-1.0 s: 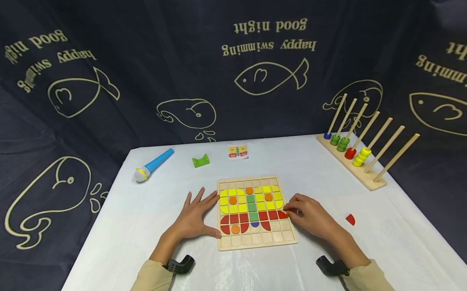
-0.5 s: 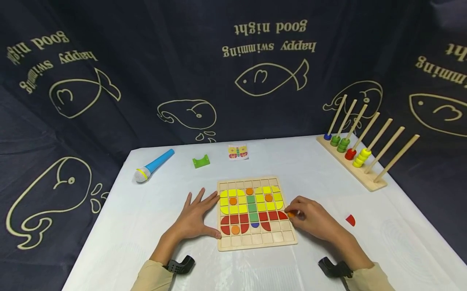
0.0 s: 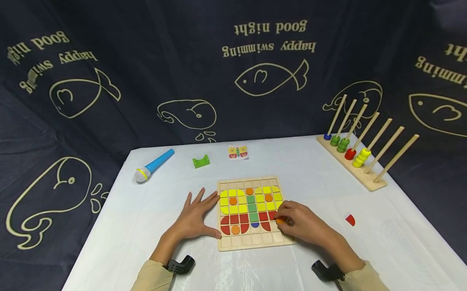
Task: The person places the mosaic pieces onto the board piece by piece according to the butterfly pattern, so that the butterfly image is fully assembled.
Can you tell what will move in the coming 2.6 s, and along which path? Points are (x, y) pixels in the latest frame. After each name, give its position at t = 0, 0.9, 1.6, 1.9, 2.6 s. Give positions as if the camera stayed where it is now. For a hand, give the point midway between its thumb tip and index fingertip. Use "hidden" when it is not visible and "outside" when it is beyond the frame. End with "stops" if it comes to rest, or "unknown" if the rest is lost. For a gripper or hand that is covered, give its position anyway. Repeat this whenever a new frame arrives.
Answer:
red quarter-circle mosaic piece: (351, 220) (351, 220) (351, 220) (351, 221) (315, 220)
right hand: (278, 224) (287, 224) (349, 219) (352, 224) (317, 224)

